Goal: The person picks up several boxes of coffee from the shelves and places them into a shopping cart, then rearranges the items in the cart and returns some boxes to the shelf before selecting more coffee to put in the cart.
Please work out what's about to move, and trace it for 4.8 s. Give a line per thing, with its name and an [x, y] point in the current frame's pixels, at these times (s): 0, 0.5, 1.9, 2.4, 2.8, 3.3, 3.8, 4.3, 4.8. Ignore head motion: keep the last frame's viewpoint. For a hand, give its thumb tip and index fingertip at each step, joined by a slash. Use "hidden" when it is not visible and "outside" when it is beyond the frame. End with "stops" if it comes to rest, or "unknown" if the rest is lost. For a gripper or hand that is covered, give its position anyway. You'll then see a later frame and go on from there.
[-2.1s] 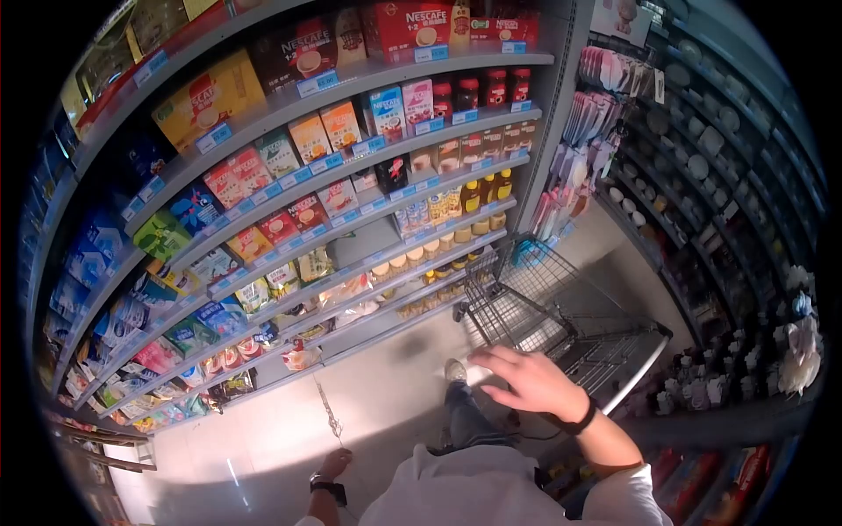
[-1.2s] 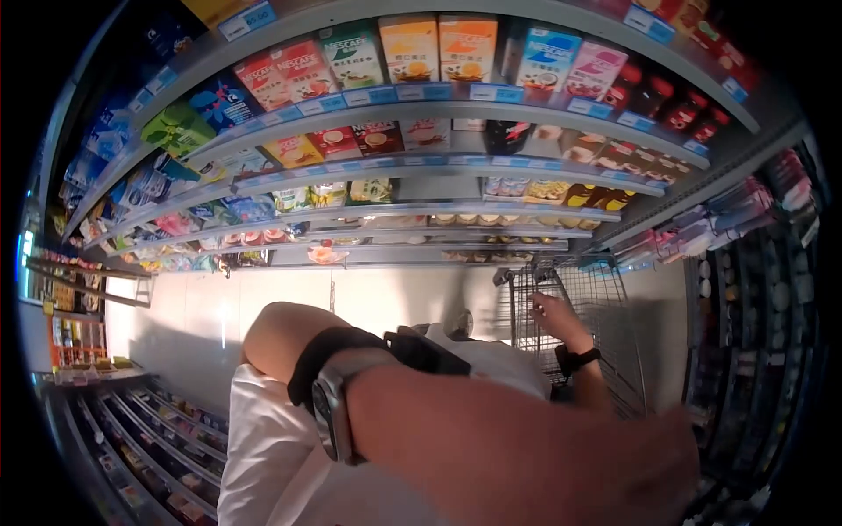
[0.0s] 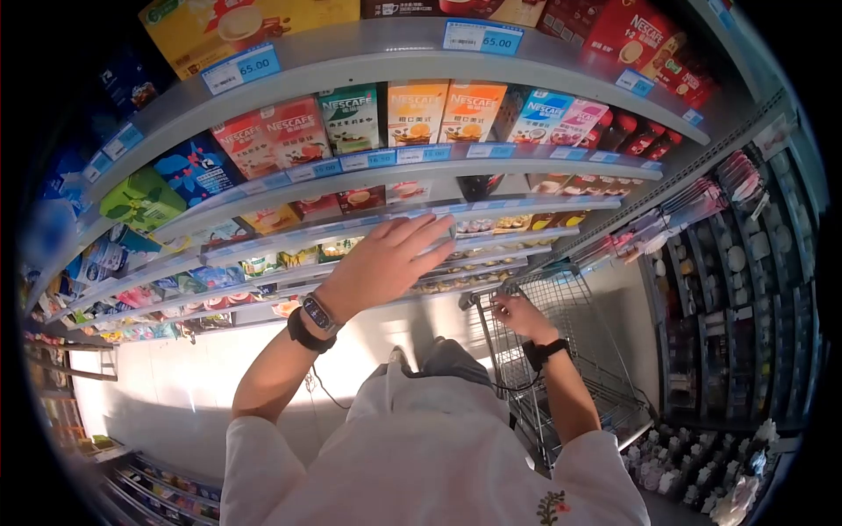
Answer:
left hand: [415, 262]/[445, 239] [473, 239]/[498, 222] [538, 193]/[533, 178] [531, 193]/[531, 170] [537, 196]/[533, 177] [534, 192]/[530, 170] [534, 189]/[529, 166] [529, 194]/[524, 170] [536, 208]/[529, 180]
right hand: [494, 309]/[492, 296] [538, 310]/[538, 298] [637, 182]/[647, 173] [636, 184]/[644, 168] [640, 186]/[652, 172] [640, 173]/[642, 167] [640, 175]/[638, 168] [641, 177]/[633, 169] [626, 202]/[638, 179]

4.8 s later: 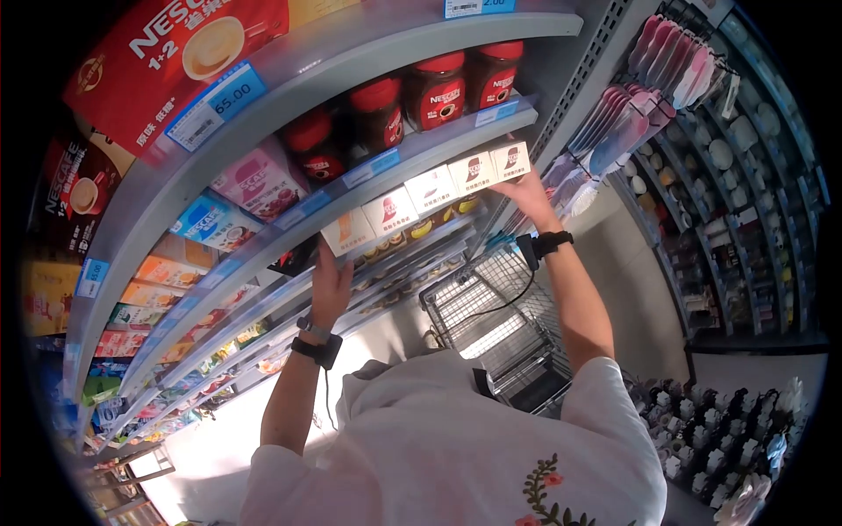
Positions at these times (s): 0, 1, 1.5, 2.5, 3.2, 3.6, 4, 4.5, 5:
row of five cream Nescafe cartons: [430, 192] [489, 315] [513, 353] [471, 367] [467, 378] [478, 375] [436, 369] stops
left hand: [348, 259]/[328, 229] [398, 302]/[393, 283] [481, 318]/[477, 303] [474, 335]/[458, 332] [453, 349]/[443, 342] [467, 353]/[460, 353] [471, 354]/[476, 343] [344, 359]/[349, 342] [266, 350]/[257, 315]
right hand: [488, 181]/[505, 133] [548, 334]/[573, 331] [544, 374]/[557, 386] [495, 377]/[495, 386] [492, 394]/[503, 393] [468, 424]/[470, 410] [473, 418]/[469, 408] [462, 399]/[463, 397] [370, 302]/[374, 282]

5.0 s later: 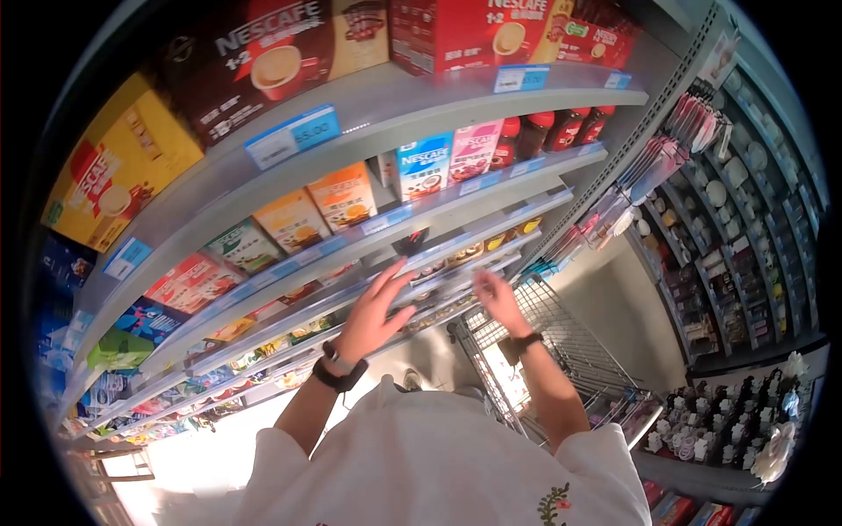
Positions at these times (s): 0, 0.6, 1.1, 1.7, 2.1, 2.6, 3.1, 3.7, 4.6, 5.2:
black coffee box with red logo: [412, 242] [418, 245] [422, 243] [429, 236] [421, 242] [417, 234] stops
left hand: [411, 307]/[410, 269] [425, 253]/[398, 225] [415, 230]/[408, 220] [428, 252]/[407, 224] [417, 252]/[398, 228] [283, 328]/[278, 313] [239, 336]/[226, 317] [257, 306]/[245, 296] [257, 311]/[244, 301] [232, 335]/[202, 331]
right hand: [474, 289]/[476, 272] [422, 225]/[427, 207] [409, 227]/[409, 213] [429, 236]/[433, 219] [423, 241]/[436, 226] [382, 275]/[383, 253] [333, 264]/[341, 253] [336, 263]/[344, 250] stops

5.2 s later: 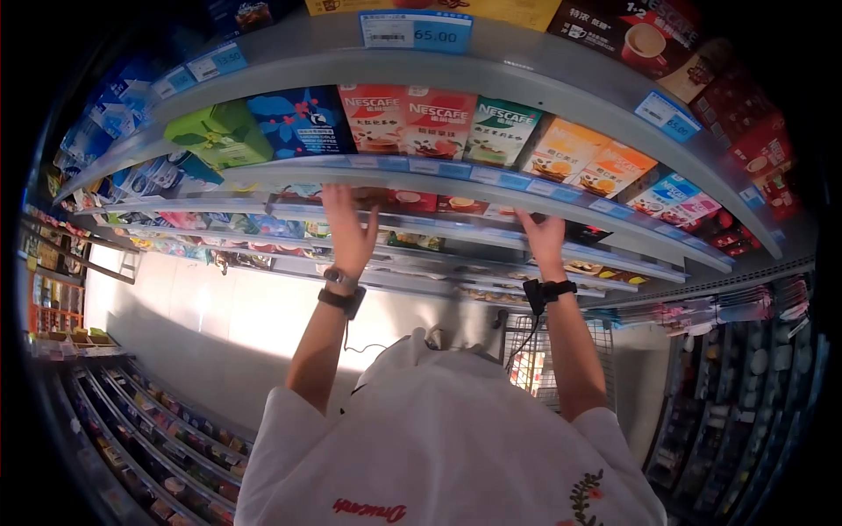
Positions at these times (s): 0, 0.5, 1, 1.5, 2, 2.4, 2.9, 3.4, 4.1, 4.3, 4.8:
wire shopping cart: [559, 362] [559, 362] [559, 362] [559, 362] [559, 362] [559, 362] [559, 362] [555, 406] [547, 424] [543, 426] [533, 432]
yellow Nescafe box: [368, 197] [364, 193] [347, 212] [341, 240] [477, 300] [517, 317] stops
red Nescafe box: [412, 200] [410, 200] [411, 218] [436, 269] [459, 308] [463, 316] stops
dark brown Nescafe box: [462, 205] [466, 203] [474, 222] [492, 292] hidden hidden hidden hidden [480, 335] stops
white Nescafe box: [504, 213] [506, 212] [536, 230] [574, 282] [566, 378] [586, 424] [570, 412] [552, 409] [570, 423] stops
left hand: [373, 201]/[345, 176] [349, 191]/[337, 177] [358, 218]/[339, 199] [372, 242]/[348, 218] [548, 388]/[548, 390] [568, 391]/[566, 392] [535, 346]/[531, 330] [535, 341]/[531, 326] [541, 381]/[536, 372] [549, 387]/[543, 378] [459, 328]/[454, 324]
right hand: [517, 206]/[529, 199] [518, 207]/[532, 202] [522, 227]/[543, 208] [563, 282]/[582, 272] [570, 386]/[563, 371] [594, 438]/[581, 423] [567, 409]/[563, 410] [556, 407]/[569, 404] [569, 409]/[567, 403] [542, 403]/[535, 397] [480, 354]/[483, 354]

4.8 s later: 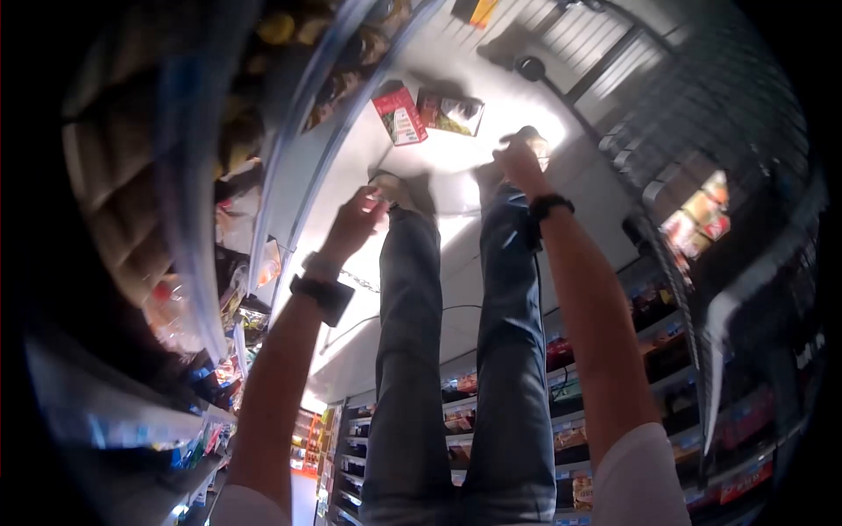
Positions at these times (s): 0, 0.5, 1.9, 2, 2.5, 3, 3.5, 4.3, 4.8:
wire shopping cart: [704, 210] [704, 210] [704, 210] [704, 210] [704, 210] [701, 235] [702, 230] [709, 238] [712, 246]
red Nescafe box: [399, 114] [401, 114] [446, 492] outside [808, 235] [761, 210] [745, 211] [732, 212] hidden
dark brown Nescafe box: [451, 113] [444, 112] outside outside hidden hidden hidden hidden hidden
left hand: [387, 199]/[380, 188] [423, 118]/[394, 112] [419, 470]/[443, 412] outside/[526, 502] unknown
right hand: [495, 149]/[501, 137] [463, 128]/[476, 96] [466, 519]/[520, 484] outside/[536, 477] [818, 240]/[797, 217] [763, 202]/[764, 202] [749, 176]/[753, 175] [739, 175]/[747, 183] [742, 188]/[751, 196]

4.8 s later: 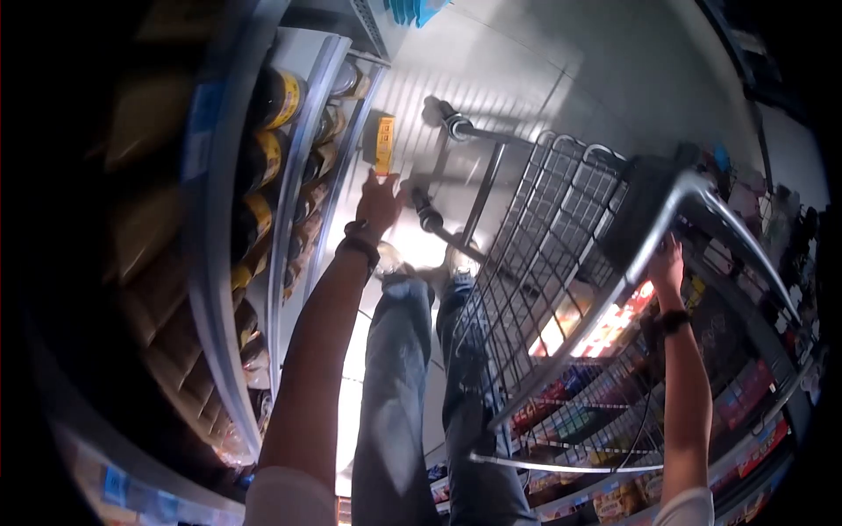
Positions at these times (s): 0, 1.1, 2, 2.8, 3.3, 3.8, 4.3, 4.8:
wire shopping cart: [612, 309] [612, 309] [633, 325] [618, 318] [613, 320] [613, 324] [616, 323] [616, 332]
yellow Nescafe box: [382, 142] [313, 395] [665, 299] [632, 258] [637, 273] stops
red Nescafe box: hidden [640, 277] [640, 277] [640, 277] [629, 263] [616, 255] [605, 250] [605, 250]
left hand: [405, 188]/[395, 171] [263, 474]/[230, 420] [546, 427]/[564, 410] [536, 419]/[554, 407] [534, 419]/[543, 412] [523, 416]/[530, 407] [515, 419]/[524, 415] [506, 441]/[516, 436]
right hand: [643, 235]/[659, 233] [683, 278]/[686, 253] [705, 304]/[705, 294] [661, 287]/[673, 271] [639, 289]/[682, 254] [634, 292]/[676, 264] [605, 306]/[606, 291] [589, 336]/[583, 315]

